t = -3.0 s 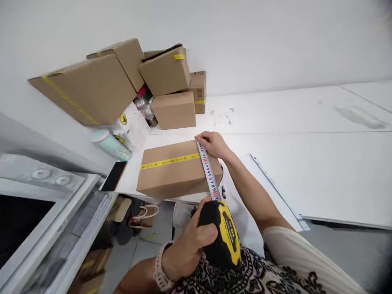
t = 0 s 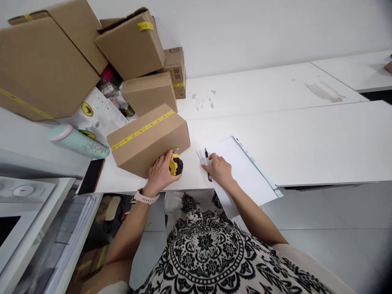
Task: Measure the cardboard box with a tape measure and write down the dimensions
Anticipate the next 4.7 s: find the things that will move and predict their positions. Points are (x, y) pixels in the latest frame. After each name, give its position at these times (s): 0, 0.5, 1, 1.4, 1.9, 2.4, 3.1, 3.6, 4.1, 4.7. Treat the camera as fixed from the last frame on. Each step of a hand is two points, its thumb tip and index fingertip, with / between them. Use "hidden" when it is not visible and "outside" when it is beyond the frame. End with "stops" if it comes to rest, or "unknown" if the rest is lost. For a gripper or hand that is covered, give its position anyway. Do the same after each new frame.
black and clear pen: (208, 165) (214, 156) (220, 155) (219, 164) (222, 158) stops
white paper pad with blue edge: (240, 176) (240, 176) (240, 176) (234, 170) (231, 169) stops
left hand: (178, 173)/(173, 150) (176, 175)/(178, 154) (210, 192)/(214, 174) (207, 183)/(213, 173) (208, 181)/(213, 171) stops
right hand: (205, 164)/(209, 160) (215, 154)/(209, 152) (223, 143)/(211, 150) (204, 159)/(209, 158) (206, 159)/(210, 160) (207, 160)/(214, 163) stops

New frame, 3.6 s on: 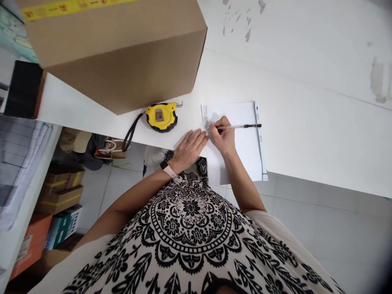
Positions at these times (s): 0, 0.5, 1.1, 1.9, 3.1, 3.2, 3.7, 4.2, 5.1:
black and clear pen: (235, 127) (235, 126) (237, 126) (235, 125) (236, 125) (236, 125) (237, 125) (230, 135) (214, 132)
left hand: (201, 146)/(208, 137) (200, 147)/(208, 137) (200, 147)/(207, 137) (199, 146)/(207, 137) (199, 147)/(207, 137) (198, 147)/(208, 137) (199, 147)/(208, 137) (197, 147)/(208, 137) (173, 128)/(156, 100)
right hand: (209, 124)/(216, 129) (209, 124)/(216, 129) (210, 124)/(217, 130) (211, 124)/(217, 130) (212, 123)/(219, 128) (212, 123)/(219, 128) (212, 124)/(219, 129) (220, 118)/(218, 116) (196, 114)/(191, 109)

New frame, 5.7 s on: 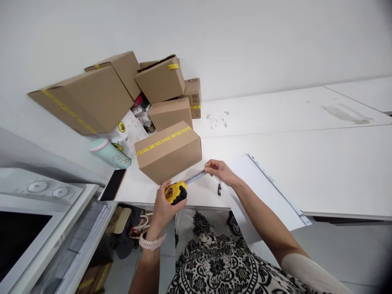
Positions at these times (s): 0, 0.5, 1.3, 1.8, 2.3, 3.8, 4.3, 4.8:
yellow and black tape measure: (176, 193) (139, 189) (143, 182) (145, 177) (128, 185) (127, 156) (127, 161) (126, 161)
cardboard box with yellow tape stripe: (168, 152) (168, 152) (168, 152) (165, 145) (180, 159) (175, 162) stops
left hand: (183, 199)/(170, 181) (146, 193)/(138, 177) (148, 187)/(147, 173) (152, 183)/(150, 171) (140, 172)/(141, 165) (135, 153)/(139, 153) unknown
right hand: (203, 169)/(206, 171) (206, 144)/(208, 146) (202, 140)/(200, 141) (196, 141)/(193, 142) (210, 137)/(213, 150) (202, 144)/(204, 144) stops

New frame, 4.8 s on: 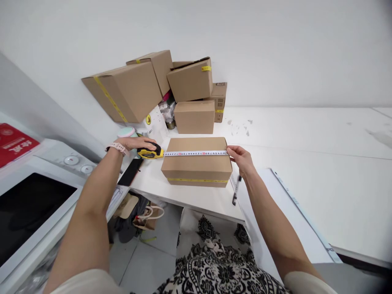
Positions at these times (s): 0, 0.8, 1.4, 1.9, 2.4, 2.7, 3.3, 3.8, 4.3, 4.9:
yellow and black tape measure: (150, 151) (179, 215) (239, 225) (237, 227) (228, 228) (214, 224) (164, 190) (158, 181) (239, 246) (256, 262)
cardboard box with yellow tape stripe: (197, 162) (197, 162) (197, 162) (197, 162) (197, 162) (197, 162) (197, 160) (208, 165) stops
left hand: (156, 149)/(158, 148) (182, 198)/(189, 203) (241, 208)/(249, 211) (241, 213)/(243, 205) (233, 213)/(236, 205) (219, 231)/(215, 195) (165, 192)/(159, 177) (158, 184)/(154, 162) (239, 239)/(236, 213) (270, 240)/(261, 231)
right hand: (225, 149)/(227, 149) (224, 126)/(226, 127) (216, 134)/(218, 138) (217, 135)/(218, 137) (216, 135)/(218, 138) (234, 123)/(227, 129) (231, 171)/(227, 171) (237, 159)/(236, 155) (246, 130)/(238, 125) (229, 137)/(226, 139)

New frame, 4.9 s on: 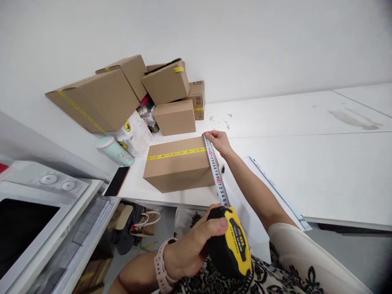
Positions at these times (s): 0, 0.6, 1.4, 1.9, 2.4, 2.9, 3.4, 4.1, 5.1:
yellow and black tape measure: (228, 243) (230, 245) (224, 248) (224, 224) (187, 156) (176, 154) (180, 132) (182, 127) (182, 127)
cardboard box with yellow tape stripe: (179, 164) (179, 164) (179, 164) (179, 164) (179, 164) (183, 164) (186, 145) (186, 142) (186, 142)
black and clear pen: (222, 171) (222, 171) (222, 171) (222, 171) (222, 171) (222, 171) (222, 171) (222, 179) (234, 178)
white paper pad with blue edge: (257, 201) (257, 201) (257, 201) (257, 201) (257, 201) (257, 201) (257, 201) (255, 191) (241, 198)
left hand: (227, 220)/(230, 215) (227, 225)/(232, 212) (223, 236)/(229, 213) (243, 251)/(223, 189) (190, 170)/(192, 143) (170, 171)/(157, 140) (173, 149)/(164, 133) (238, 220)/(254, 211) (212, 205)/(226, 189)
right hand: (204, 134)/(203, 136) (201, 136)/(204, 137) (204, 131)/(207, 134) (231, 160)/(227, 157) (205, 153)/(199, 143) (206, 179)/(218, 149) (200, 156)/(207, 134) (223, 175)/(220, 171) (217, 168)/(216, 173)

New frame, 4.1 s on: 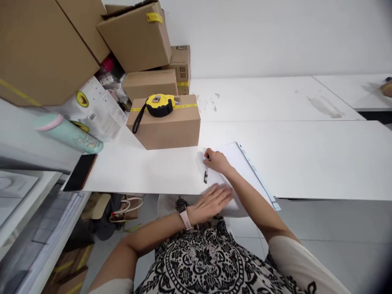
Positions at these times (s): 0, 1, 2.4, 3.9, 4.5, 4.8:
black and clear pen: (207, 168) (220, 162) (222, 159) (222, 159) (220, 164) (221, 162)
white paper pad with blue edge: (238, 177) (224, 184) (229, 182) stops
left hand: (220, 205)/(235, 196) (196, 192)/(210, 176) (202, 190)/(209, 176) (205, 190)/(208, 176) stops
right hand: (207, 161)/(205, 157) (201, 156)/(201, 160) (203, 164)/(209, 167) (204, 163)/(208, 165) (202, 165)/(206, 164) (203, 163)/(210, 166)

